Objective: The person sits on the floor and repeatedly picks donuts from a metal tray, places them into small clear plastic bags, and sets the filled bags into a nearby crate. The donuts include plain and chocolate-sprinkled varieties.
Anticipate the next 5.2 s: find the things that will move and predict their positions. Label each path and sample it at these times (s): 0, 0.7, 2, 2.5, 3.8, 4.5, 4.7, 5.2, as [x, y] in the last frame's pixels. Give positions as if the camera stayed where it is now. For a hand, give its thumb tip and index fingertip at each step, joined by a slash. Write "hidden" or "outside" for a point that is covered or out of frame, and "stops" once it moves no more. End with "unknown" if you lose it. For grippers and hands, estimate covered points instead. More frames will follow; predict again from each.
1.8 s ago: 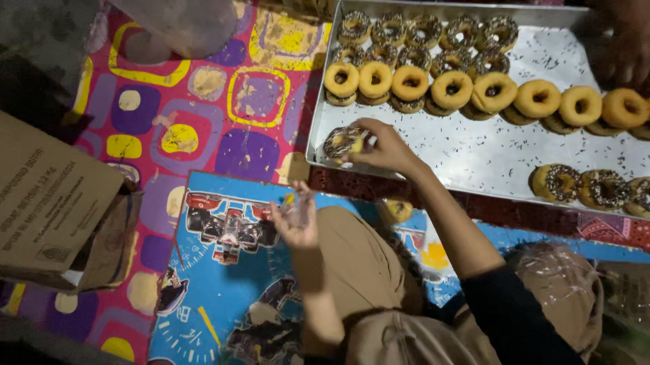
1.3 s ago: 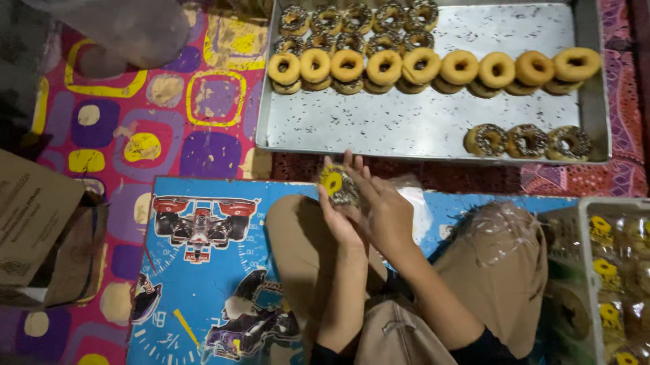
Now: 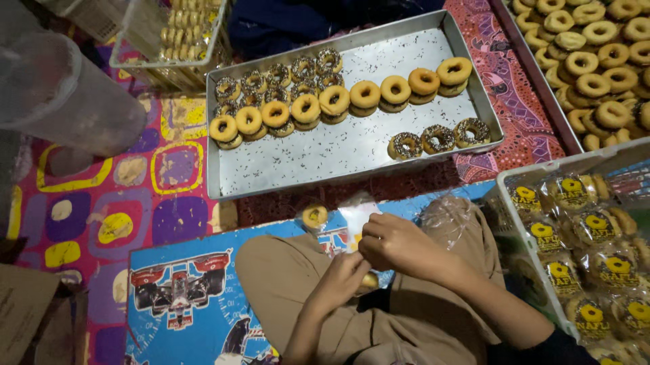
chocolate-sprinkled donut: [368, 280] [337, 232] [324, 259] [341, 260] [293, 270] [313, 214] stops
clear plastic bag with yellow logo: [366, 274] [335, 230] [320, 251] [333, 253] [293, 272] [312, 215] stops
clear plastic bag with yellow logo: hidden hidden hidden hidden [360, 233] [357, 234] [357, 235] [418, 190]
left hand: [369, 260]/[365, 264] [326, 261]/[310, 237] [294, 242]/[305, 243] [302, 251]/[311, 257] [269, 269]/[265, 268] [315, 217]/[301, 205] [353, 224]/[341, 219] [362, 229]/[373, 230]
right hand: [375, 259]/[373, 247] [332, 253]/[346, 201] [325, 223]/[324, 226] [328, 223]/[329, 227] [320, 271]/[317, 276] [365, 229]/[368, 230] [373, 238]/[369, 234] [410, 221]/[416, 188]

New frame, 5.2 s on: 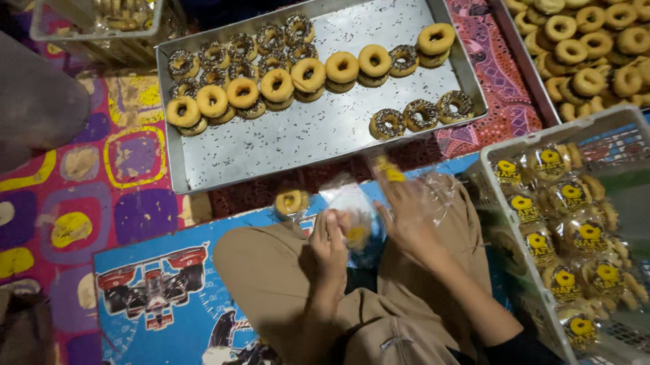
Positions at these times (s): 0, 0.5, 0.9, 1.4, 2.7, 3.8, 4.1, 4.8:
chocolate-sprinkled donut: [387, 125] [387, 125] [387, 125] [363, 116] [368, 258] [302, 219] [299, 226] [306, 255]
clear plastic bag with yellow logo: [390, 174] [382, 190] [287, 206] [283, 194] [354, 262] [298, 229] [298, 235] [297, 259]
left hand: [336, 215]/[348, 216] [354, 200]/[352, 182] [272, 205]/[279, 200] [263, 196]/[277, 186] [320, 217]/[335, 206] [293, 246]/[267, 221] [256, 273]/[246, 243] [271, 267]/[252, 247]
right hand: [384, 205]/[389, 170] [383, 221]/[375, 196] [408, 113]/[389, 93] [372, 136]/[361, 96] [357, 240]/[351, 233] [343, 246]/[339, 200] [346, 246]/[343, 222] [303, 250]/[296, 227]

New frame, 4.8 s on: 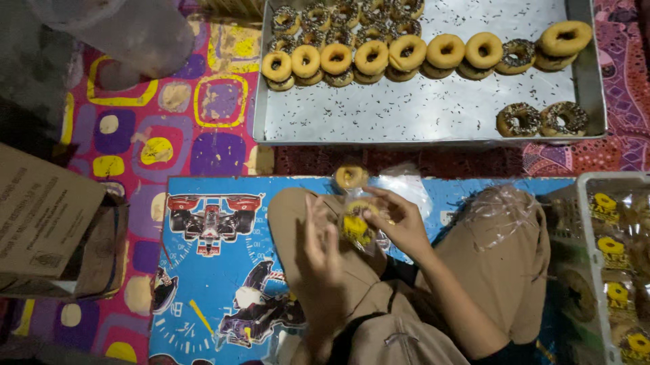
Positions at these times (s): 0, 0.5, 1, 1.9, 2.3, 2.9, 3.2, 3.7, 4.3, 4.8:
chocolate-sprinkled donut: [350, 177] [350, 177] [350, 177] [350, 177] [355, 172] [492, 265] outside hidden hidden hidden
chocolate-sprinkled donut: [360, 222] [332, 234] [297, 190] [358, 202] [398, 213] [480, 268] outside hidden hidden hidden
donut in clear plastic bag: hidden hidden hidden hidden hidden [472, 186] [472, 186] [374, 173] [411, 187] outside
clear plastic bag with yellow logo: [350, 177] [350, 177] [350, 177] [350, 177] [355, 172] [494, 266] outside hidden hidden hidden
clear plastic bag with yellow logo: [360, 220] [332, 226] [297, 193] [358, 202] [398, 214] [480, 268] outside hidden hidden hidden
left hand: [331, 221]/[316, 198] [302, 203]/[307, 209] [278, 201]/[277, 202] [288, 196]/[289, 175] [345, 188]/[355, 163] [461, 243]/[474, 252] [506, 302]/[513, 271] [361, 188]/[364, 162] [401, 208]/[400, 185] [550, 256]/[561, 265]
right hand: [363, 215]/[361, 191] [346, 199]/[347, 201] [324, 196]/[323, 199] [365, 207]/[367, 195] [402, 217]/[405, 205] [482, 275]/[524, 236] outside unknown

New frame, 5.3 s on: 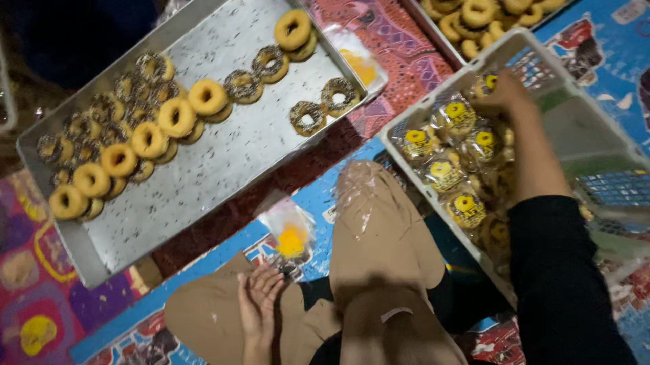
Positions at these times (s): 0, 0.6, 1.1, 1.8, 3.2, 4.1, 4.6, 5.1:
chocolate-sprinkled donut: [307, 118] [307, 118] [307, 118] [307, 119] [165, 302] [205, 317] [222, 324] [227, 305]
clear plastic bag with yellow logo: [288, 233] [273, 253] [269, 246] [203, 267] [127, 343] outside [210, 328] [225, 309]
clear plastic bag with yellow logo: hidden hidden hidden [261, 260] [261, 260] [261, 260] [261, 260] [285, 226]
left hand: [241, 274]/[268, 263] [235, 302]/[251, 288] [256, 261]/[250, 253] [195, 257]/[198, 251] [164, 327]/[161, 268] outside [175, 304]/[177, 302] [209, 307]/[210, 316]
right hand: [469, 104]/[492, 61] [296, 238]/[297, 226] [289, 221]/[290, 219] [304, 151]/[287, 122] [205, 329]/[185, 311] [238, 353]/[223, 355] [218, 302]/[209, 287] [268, 250]/[274, 249]

